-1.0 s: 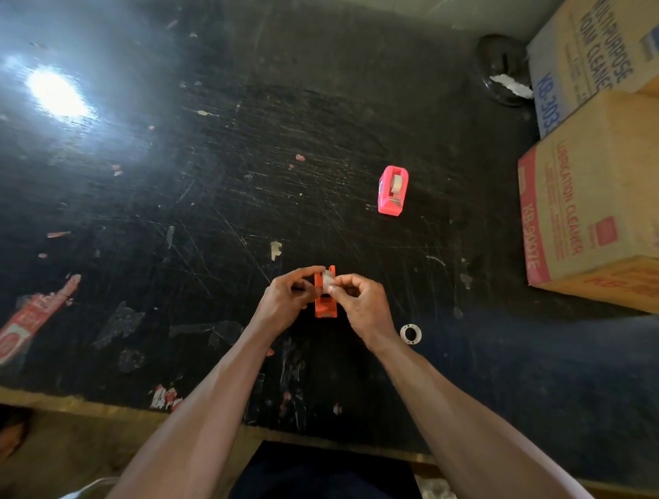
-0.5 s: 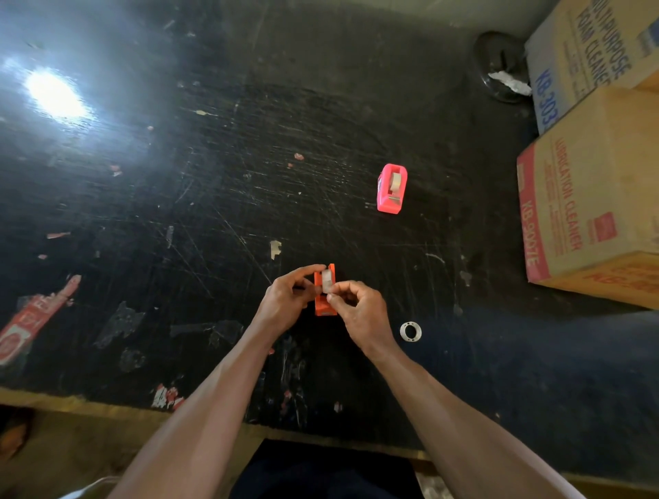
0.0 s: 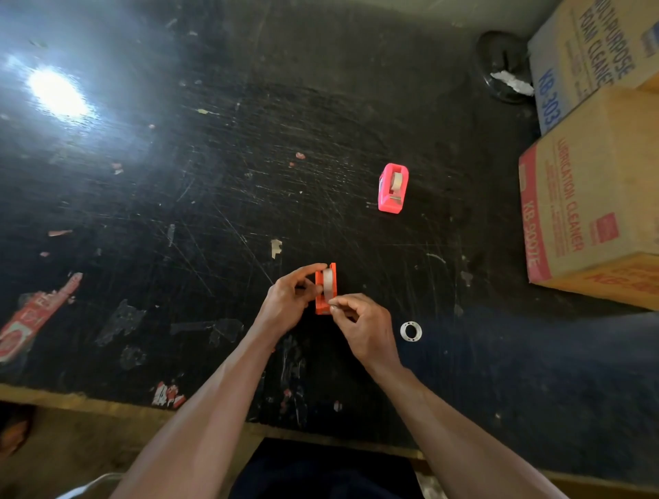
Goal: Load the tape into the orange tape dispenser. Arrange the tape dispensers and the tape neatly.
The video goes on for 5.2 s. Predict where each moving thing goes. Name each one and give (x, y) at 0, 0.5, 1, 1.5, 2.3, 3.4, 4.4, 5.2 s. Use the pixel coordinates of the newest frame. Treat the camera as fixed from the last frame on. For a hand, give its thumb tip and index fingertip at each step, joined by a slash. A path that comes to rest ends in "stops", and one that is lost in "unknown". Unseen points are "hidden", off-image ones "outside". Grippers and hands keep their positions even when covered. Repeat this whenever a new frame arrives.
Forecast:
orange tape dispenser: (325, 289) (327, 290) (326, 290) (327, 292) (329, 291) (359, 189) stops
clear tape roll: (327, 279) (328, 279) (327, 279) (329, 281) (330, 281) (363, 181) stops
left hand: (318, 286)/(324, 263) (319, 286)/(325, 264) (318, 286)/(324, 263) (316, 285)/(324, 263) (287, 261)/(277, 235) (289, 268)/(279, 236) (321, 264)/(306, 239) (369, 328)/(352, 289)
right hand: (334, 308)/(329, 301) (338, 319)/(331, 309) (340, 332)/(333, 312) (352, 326)/(350, 294) (312, 305)/(343, 292) (346, 198)/(365, 197) (362, 265)/(402, 248) (411, 358)/(434, 323)

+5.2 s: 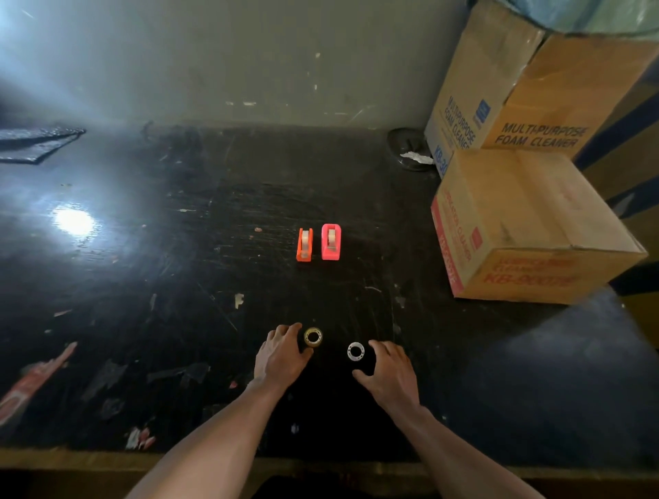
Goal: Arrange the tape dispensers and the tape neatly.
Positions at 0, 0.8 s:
brownish tape roll: (313, 336) (301, 291)
white tape ring: (355, 351) (339, 298)
left hand: (313, 348)/(298, 319) (307, 293)/(300, 277)
right hand: (352, 369)/(371, 338) (333, 301)/(337, 287)

